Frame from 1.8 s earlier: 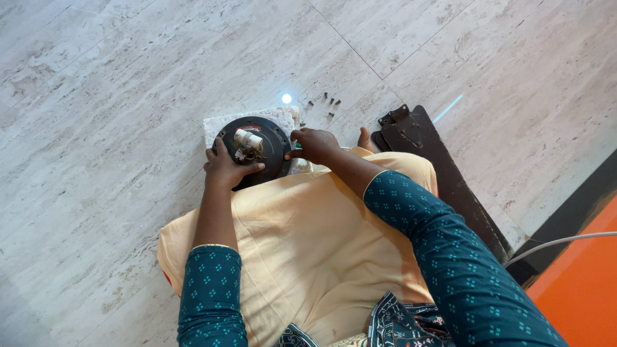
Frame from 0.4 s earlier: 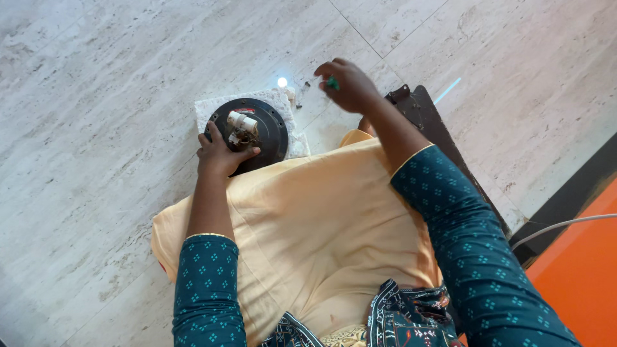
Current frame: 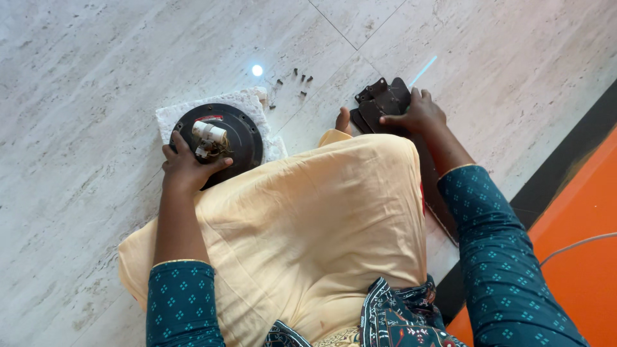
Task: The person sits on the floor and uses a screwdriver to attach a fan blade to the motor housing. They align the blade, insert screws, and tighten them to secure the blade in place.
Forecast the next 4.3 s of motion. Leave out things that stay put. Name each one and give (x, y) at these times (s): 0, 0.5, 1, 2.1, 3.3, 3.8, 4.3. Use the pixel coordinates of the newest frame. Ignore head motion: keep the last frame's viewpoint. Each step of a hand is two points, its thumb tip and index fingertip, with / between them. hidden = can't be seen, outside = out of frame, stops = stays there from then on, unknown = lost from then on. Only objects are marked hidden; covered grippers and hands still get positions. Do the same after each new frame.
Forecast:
green-handled screwdriver: (376, 115) (445, 148) (450, 114) (336, 62) (327, 59) stops
dark brown fan blade: (424, 159) (432, 159) (428, 109) (324, 64) (314, 67) stops
left hand: (231, 165)/(171, 132) (233, 165)/(172, 131) (236, 164)/(175, 133) (239, 170)/(175, 136) (234, 168)/(174, 133) (293, 169)/(270, 135) (297, 166)/(265, 129)
right hand: (381, 124)/(415, 86) (397, 129)/(410, 92) (387, 130)/(405, 59) (333, 120)/(267, 87) (328, 121)/(260, 94) stops

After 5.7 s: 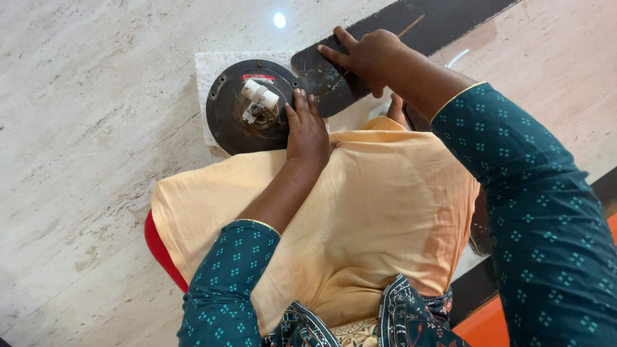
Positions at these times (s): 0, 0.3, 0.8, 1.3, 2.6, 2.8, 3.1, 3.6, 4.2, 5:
green-handled screwdriver: (404, 32) (404, 33) (415, 45) (377, 99) (347, 115) (346, 115) (348, 111) (350, 109) (353, 111) (355, 112)
dark brown fan blade: (403, 37) (401, 38) (397, 38) (392, 34) (401, 37) (400, 43) (403, 43) (399, 49) (404, 42) (405, 43)
left hand: (338, 143)/(310, 96) (338, 143)/(310, 97) (339, 141)/(309, 94) (339, 137)/(307, 91) (333, 123)/(311, 95) (331, 125)/(311, 96) (335, 125)/(312, 97) (336, 121)/(315, 101) stops
right hand: (384, 102)/(317, 53) (382, 101)/(318, 53) (374, 89)/(334, 56) (360, 102)/(359, 87) (371, 147)/(368, 128) (359, 146)/(360, 111) (346, 131)/(360, 98) (348, 100)/(367, 83) (348, 80)/(365, 69) (338, 76)/(341, 77)

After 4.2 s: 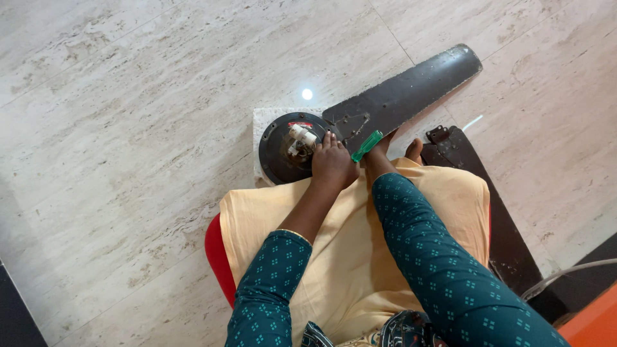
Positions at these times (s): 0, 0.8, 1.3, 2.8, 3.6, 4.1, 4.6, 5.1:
right hand: (362, 128)/(376, 120) (353, 124)/(356, 126) (351, 119)/(351, 122) (357, 117)/(353, 122) (358, 118)/(352, 124) (359, 117)/(351, 123) (360, 121)/(352, 126) (371, 130)/(360, 132)

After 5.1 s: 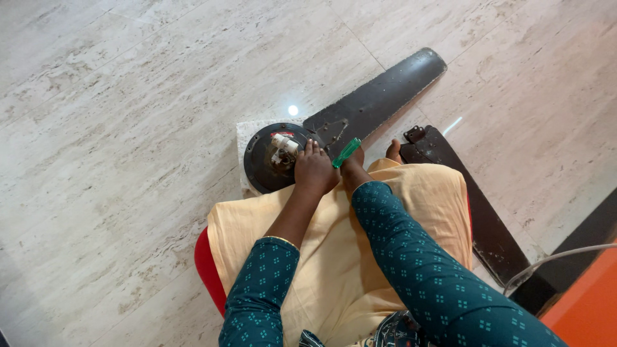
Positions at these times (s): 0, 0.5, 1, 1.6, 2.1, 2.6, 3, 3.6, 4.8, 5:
green-handled screwdriver: (345, 153) (345, 157) (342, 157) (333, 154) (328, 153) (332, 157) (333, 157) (328, 152) (253, 124) (252, 124)
dark brown fan blade: (376, 101) (378, 108) (376, 111) (374, 108) (376, 93) (377, 91) (377, 92) (372, 96) (365, 92) (367, 92)
bunch of small screws: hidden hidden hidden (390, 136) (382, 114) (414, 115) (411, 115) (405, 114) stops
left hand: (334, 162)/(319, 146) (335, 170)/(319, 150) (335, 166)/(320, 150) (332, 168)/(323, 148) (330, 167)/(325, 145) (330, 168)/(329, 146) (331, 168)/(329, 146) (331, 165)/(327, 143) (276, 135)/(273, 117) (277, 135)/(273, 117)
right hand: (350, 139)/(341, 142) (344, 158)/(346, 161) (340, 164)/(344, 173) (400, 108)/(391, 124) (366, 104)/(373, 112) (414, 108)/(408, 109) (416, 110)/(411, 108) (392, 69)/(397, 74) (304, 139)/(303, 137) (305, 139)/(304, 133)

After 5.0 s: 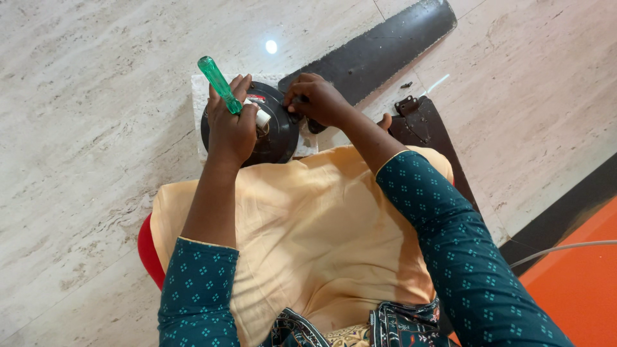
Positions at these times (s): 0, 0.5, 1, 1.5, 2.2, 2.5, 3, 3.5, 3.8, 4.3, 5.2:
dark brown fan blade: (372, 58) (374, 57) (376, 59) (375, 61) (371, 71) (373, 73) (375, 76) (374, 73) (377, 71) (384, 70) (379, 73)
right hand: (289, 110)/(288, 102) (291, 107)/(289, 102) (289, 113)/(287, 99) (293, 108)/(292, 102) (288, 105)/(286, 99) (287, 105)/(288, 96) (286, 105)/(288, 97) (285, 102)/(291, 94) (284, 99)/(277, 95) (290, 95)/(280, 93) (289, 104)/(288, 96)

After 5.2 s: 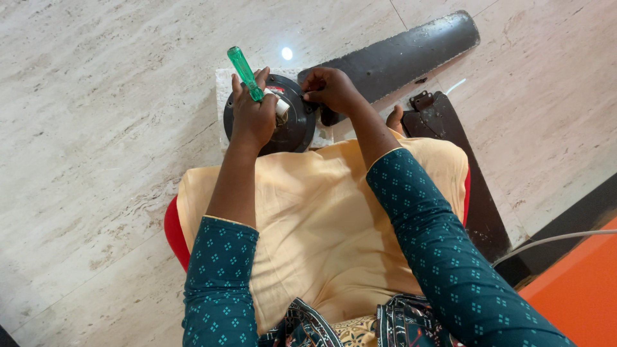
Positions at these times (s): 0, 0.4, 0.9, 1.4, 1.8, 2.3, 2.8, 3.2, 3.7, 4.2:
green-handled screwdriver: (246, 75) (246, 76) (246, 76) (249, 77) (286, 96) (311, 69) (307, 74) (306, 82) (304, 79) (295, 83)
left hand: (272, 94)/(267, 70) (271, 94)/(267, 71) (271, 95)/(268, 72) (273, 96)/(271, 73) (294, 110)/(288, 79) (282, 108)/(274, 78) (290, 105)/(284, 75) (300, 92)/(296, 63) (307, 100)/(292, 58) (298, 97)/(290, 65)
right hand: (305, 97)/(304, 90) (304, 100)/(304, 86) (305, 99)/(302, 89) (299, 94)/(305, 81) (286, 103)/(276, 74) (305, 74)/(313, 57) (301, 81)/(307, 65) (289, 88)/(313, 73) (290, 83)/(304, 73) (292, 93)/(290, 70)

